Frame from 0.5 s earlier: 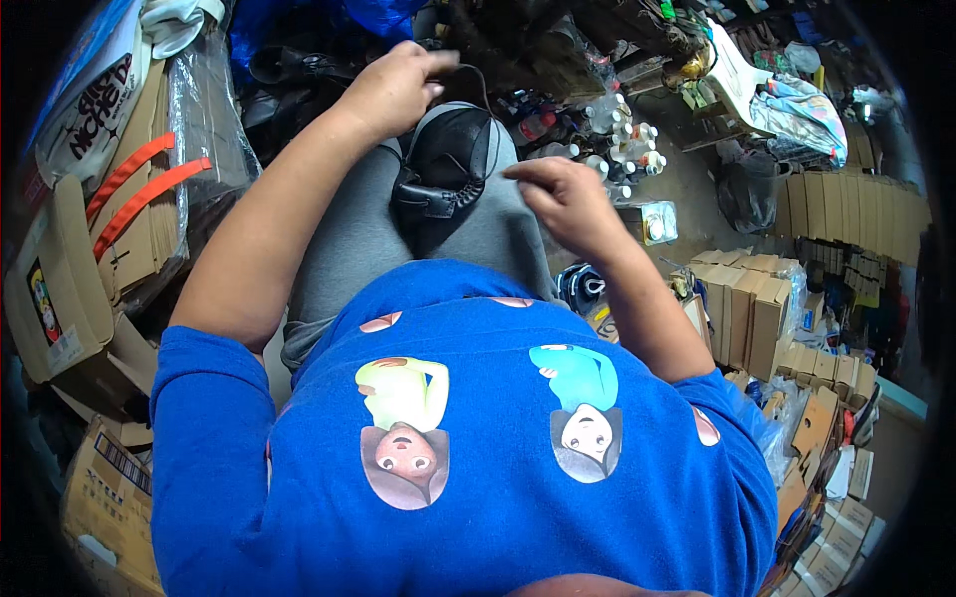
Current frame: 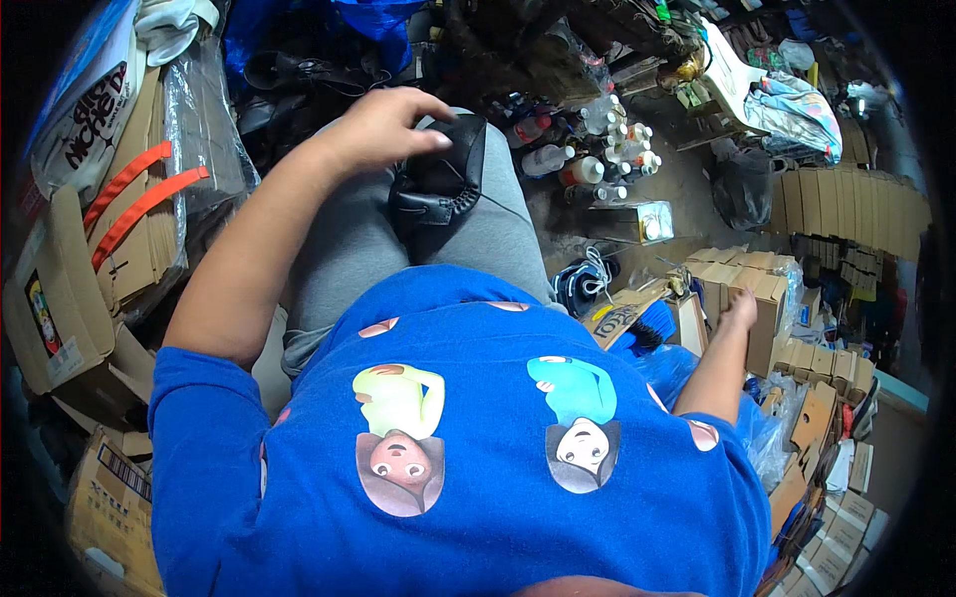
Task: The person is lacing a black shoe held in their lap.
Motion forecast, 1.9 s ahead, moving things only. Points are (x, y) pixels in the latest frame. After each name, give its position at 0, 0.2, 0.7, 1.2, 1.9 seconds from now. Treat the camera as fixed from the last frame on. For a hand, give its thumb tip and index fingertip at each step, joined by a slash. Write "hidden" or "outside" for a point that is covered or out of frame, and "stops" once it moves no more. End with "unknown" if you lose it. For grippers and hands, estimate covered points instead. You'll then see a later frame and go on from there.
black shoelace: (515, 213) (518, 223) (485, 170) (482, 177) (480, 177)
left hand: (439, 143)/(447, 116) (461, 165)/(463, 135) (447, 169)/(477, 158) (459, 162)/(479, 157) (462, 165)/(478, 153)
right hand: (745, 285)/(740, 280) (617, 187)/(607, 170) (509, 195)/(491, 184) (508, 203)/(489, 190) (504, 193)/(480, 181)

